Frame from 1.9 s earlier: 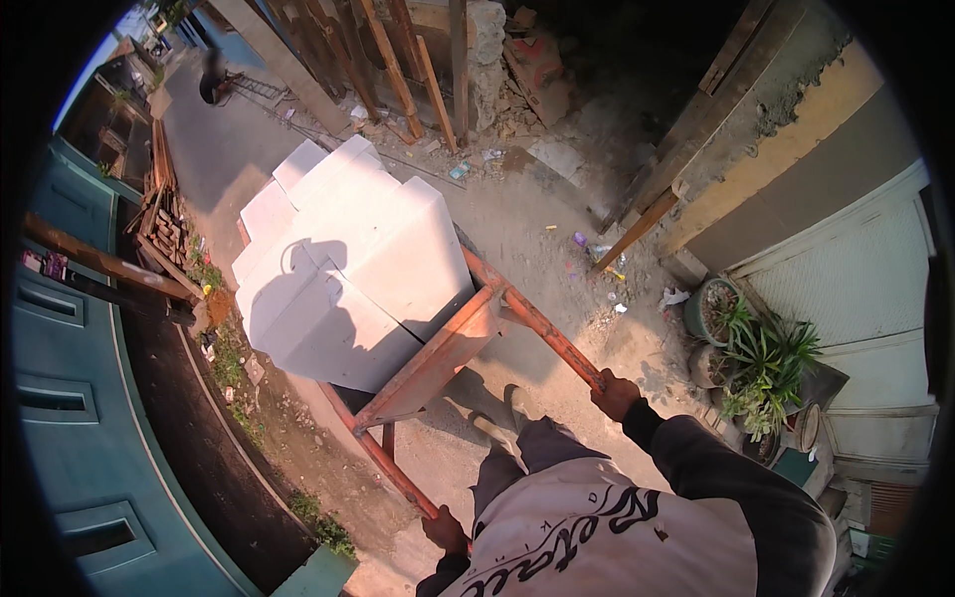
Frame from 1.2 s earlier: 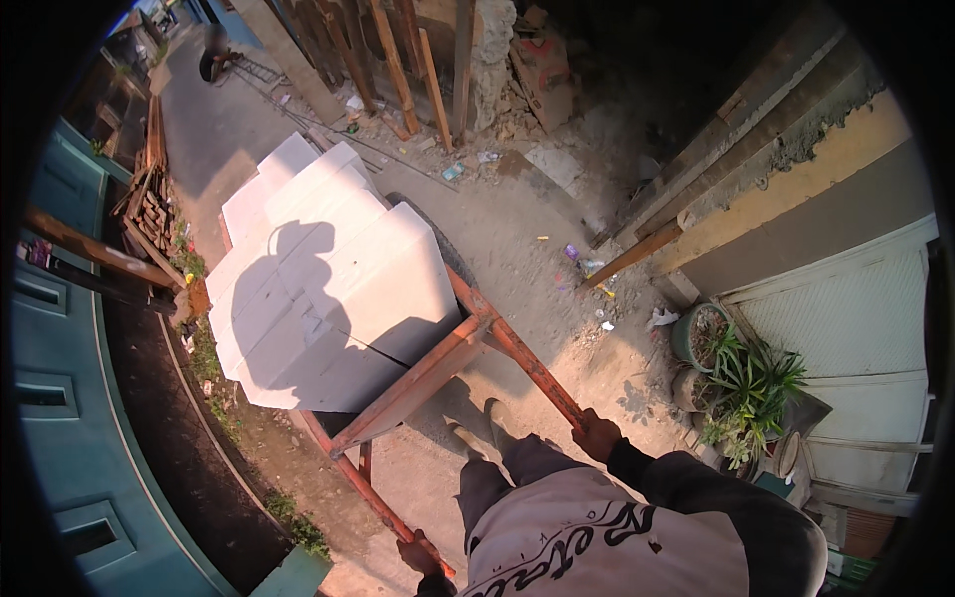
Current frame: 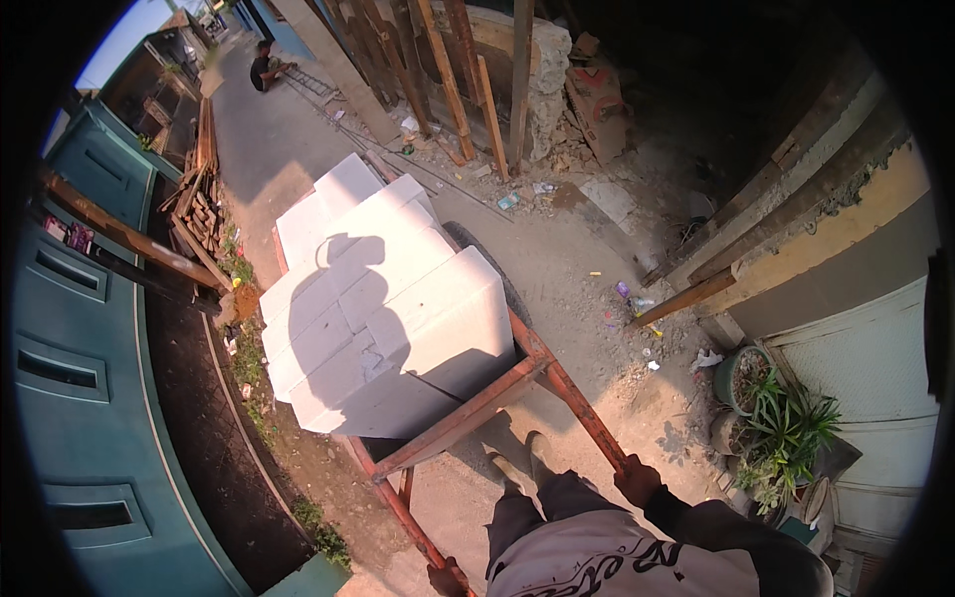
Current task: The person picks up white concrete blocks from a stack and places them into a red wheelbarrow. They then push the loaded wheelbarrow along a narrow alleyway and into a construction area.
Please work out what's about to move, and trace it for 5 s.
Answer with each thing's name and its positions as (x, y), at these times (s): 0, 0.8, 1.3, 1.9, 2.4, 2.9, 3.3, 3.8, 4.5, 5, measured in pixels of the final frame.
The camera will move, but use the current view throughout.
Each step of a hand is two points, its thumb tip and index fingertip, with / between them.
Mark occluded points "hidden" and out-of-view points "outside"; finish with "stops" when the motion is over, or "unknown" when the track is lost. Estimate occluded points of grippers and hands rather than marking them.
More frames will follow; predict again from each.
red wheelbarrow loaded with white blocks: (410, 358) (455, 371) (502, 394) (416, 369) (426, 363) (426, 362) (426, 371) (425, 369) (424, 360) (421, 359)
left hand: (451, 560)/(439, 564) (493, 497)/(483, 488) (570, 499)/(567, 489) (442, 553)/(432, 553) (451, 558)/(440, 557) (454, 560)/(440, 558) (449, 564)/(437, 562) (450, 563)/(440, 563) (448, 559)/(437, 559) (449, 554)/(436, 555)
right hand: (616, 476)/(630, 466) (608, 467)/(615, 455) (605, 463)/(610, 452) (610, 467)/(622, 458) (616, 468)/(629, 462) (617, 471)/(630, 465) (616, 476)/(629, 467) (617, 475)/(629, 467) (615, 471)/(627, 460) (613, 469)/(625, 456)

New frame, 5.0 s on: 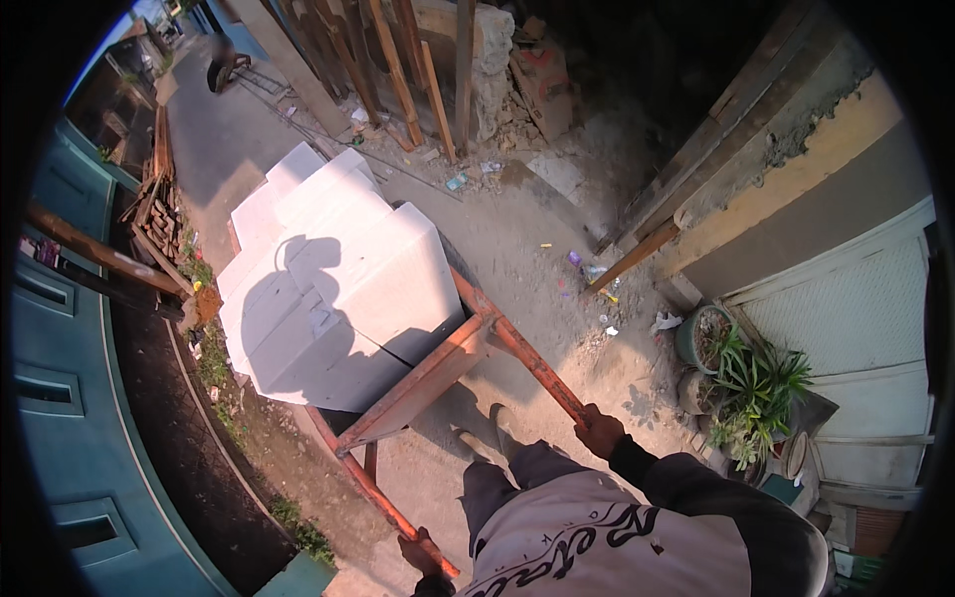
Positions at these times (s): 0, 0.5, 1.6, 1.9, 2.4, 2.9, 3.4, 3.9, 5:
red wheelbarrow loaded with white blocks: (376, 331) (381, 334) (381, 335) (377, 326) (378, 322) (379, 326) (378, 329) (383, 338) (378, 393)
left hand: (423, 530)/(411, 533) (423, 529)/(411, 531) (422, 530)/(408, 532) (418, 521)/(404, 524) (418, 517)/(404, 521) (419, 521)/(405, 525) (420, 533)/(409, 530) (424, 528)/(415, 535) (396, 546)/(386, 547)
right hand: (578, 428)/(588, 414) (578, 427)/(588, 413) (578, 434)/(589, 422) (577, 428)/(588, 417) (575, 426)/(587, 415) (577, 426)/(589, 414) (577, 428)/(589, 416) (579, 428)/(588, 409) (568, 483)/(575, 476)

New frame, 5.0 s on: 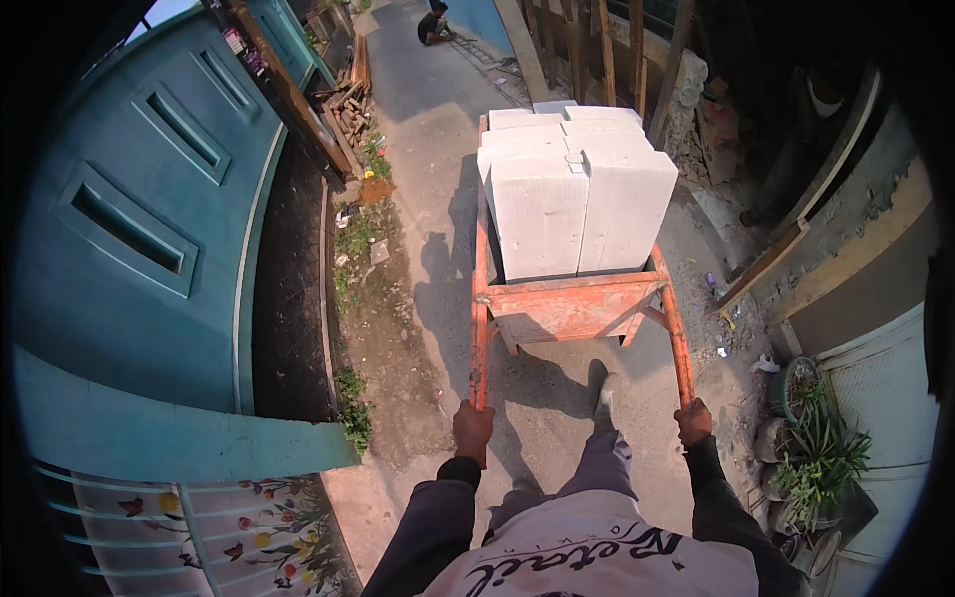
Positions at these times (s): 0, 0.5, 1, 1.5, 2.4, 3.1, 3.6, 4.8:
red wheelbarrow loaded with white blocks: (571, 246) (577, 274) (585, 274) (581, 269) (575, 272) (569, 276) (567, 269) (573, 255)
left hand: (490, 410)/(475, 410) (451, 433)/(439, 431) (447, 437)/(436, 433) (444, 428)/(434, 421) (428, 423)/(420, 416) (401, 375)/(394, 369) (390, 344)/(387, 337) (390, 301)/(389, 292)
right hand: (680, 413)/(686, 412) (641, 483)/(653, 481) (627, 488)/(628, 496) (626, 441)/(656, 435) (606, 489)/(612, 493) (541, 490)/(550, 496) (508, 480)/(511, 489) (463, 442)/(473, 451)

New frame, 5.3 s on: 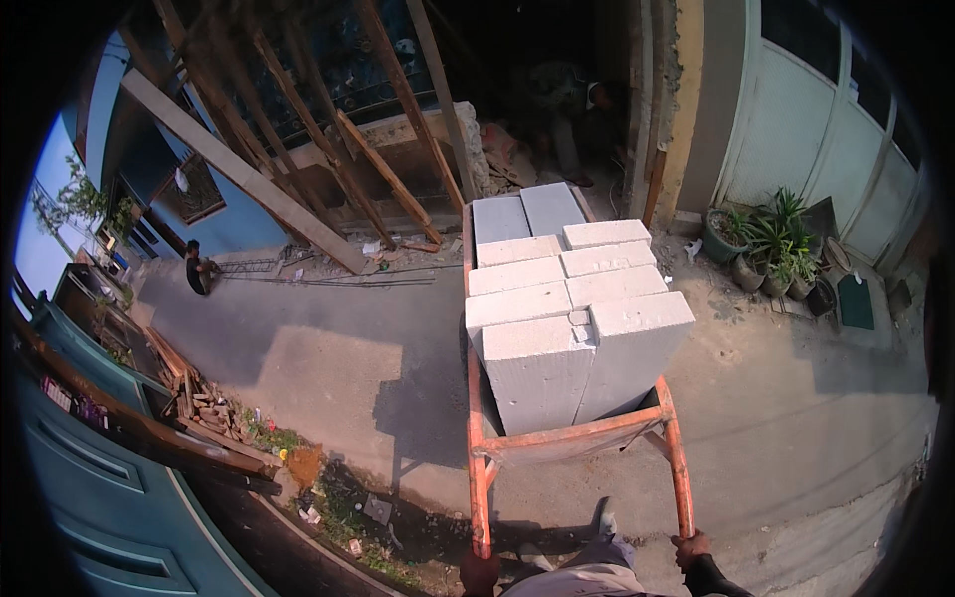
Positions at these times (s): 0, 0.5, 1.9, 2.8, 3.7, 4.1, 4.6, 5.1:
left hand: (497, 554)/(479, 549) (496, 557)/(481, 555) (496, 557)/(481, 552) (482, 544)/(471, 545) (471, 535)/(461, 532) (456, 529)/(449, 533) (462, 536)/(452, 534) (472, 538)/(461, 535)
right hand: (672, 540)/(681, 533) (673, 541)/(681, 534) (672, 541)/(682, 536) (657, 540)/(665, 536) (647, 539)/(654, 536) (644, 539)/(654, 537) (644, 542)/(656, 536) (656, 538)/(667, 534)

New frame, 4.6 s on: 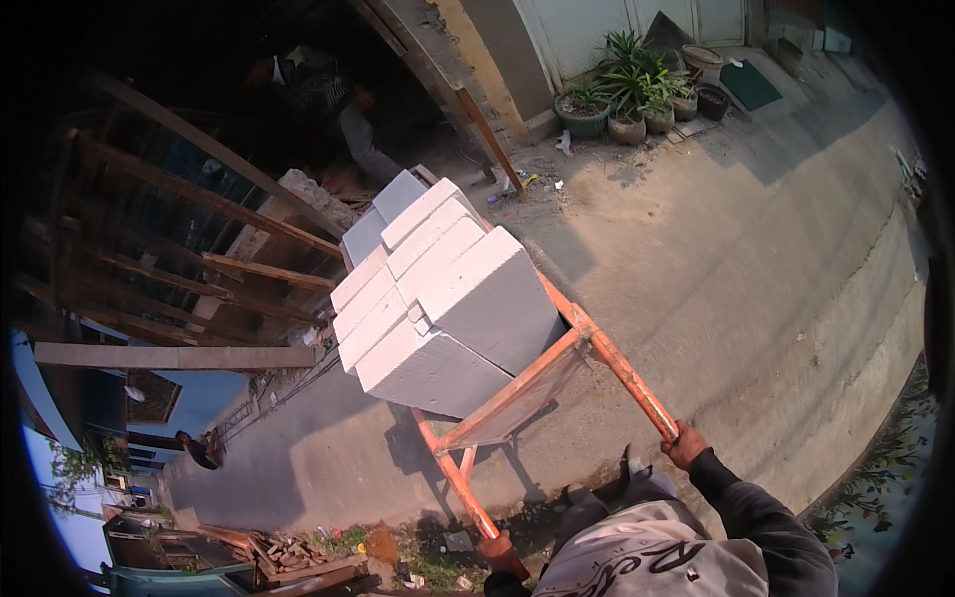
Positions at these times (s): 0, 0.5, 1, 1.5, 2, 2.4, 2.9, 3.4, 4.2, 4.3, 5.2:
red wheelbarrow loaded with white blocks: (466, 340) (475, 333) (477, 326) (479, 333) (478, 324) (476, 322) (476, 314) (475, 316) (481, 325) (479, 327) (469, 314)
left hand: (505, 532)/(497, 535) (515, 528)/(506, 530) (521, 525)/(512, 526) (524, 528)/(523, 534) (517, 521)/(516, 528) (500, 519)/(498, 524) (499, 508)/(494, 511) (501, 514)/(494, 516) (511, 531)/(508, 539) (510, 533)/(509, 542) (495, 508)/(490, 516)
right hand: (663, 446)/(673, 432) (674, 435)/(685, 424) (681, 430)/(691, 420) (674, 432)/(685, 419) (673, 433)/(677, 422) (658, 443)/(661, 434) (650, 437)/(654, 429) (657, 434)/(661, 423) (671, 448)/(673, 443) (669, 449)/(671, 443) (644, 436)/(648, 429)

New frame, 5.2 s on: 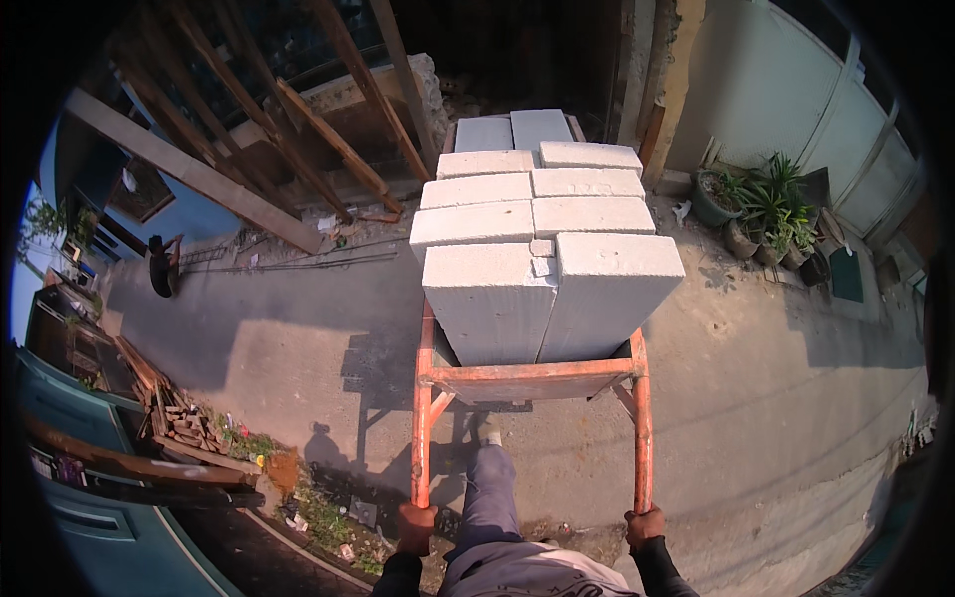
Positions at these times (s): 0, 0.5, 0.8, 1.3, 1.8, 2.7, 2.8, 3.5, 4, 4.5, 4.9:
red wheelbarrow loaded with white blocks: (534, 296) (523, 210) (518, 141) (500, 115) (496, 125) (486, 235) (486, 234) (489, 214) (509, 144) (522, 110) (526, 89)
left hand: (435, 511)/(426, 516) (420, 368)/(415, 369) (439, 275)/(434, 279) (413, 212)/(407, 218) (408, 217)/(402, 222) (384, 395)/(376, 393) (381, 394)/(373, 393) (381, 378)/(376, 379) (401, 267)/(396, 268) (435, 221)/(431, 221) (441, 186)/(437, 186)
right hand: (627, 517)/(634, 512) (592, 395)/(599, 390) (616, 290)/(622, 289) (583, 228)/(588, 233) (580, 248)/(587, 252) (569, 431)/(578, 428) (567, 430)/(575, 428) (559, 409)/(566, 412) (568, 290)/(574, 290) (594, 222)/(600, 228) (601, 181)/(609, 190)

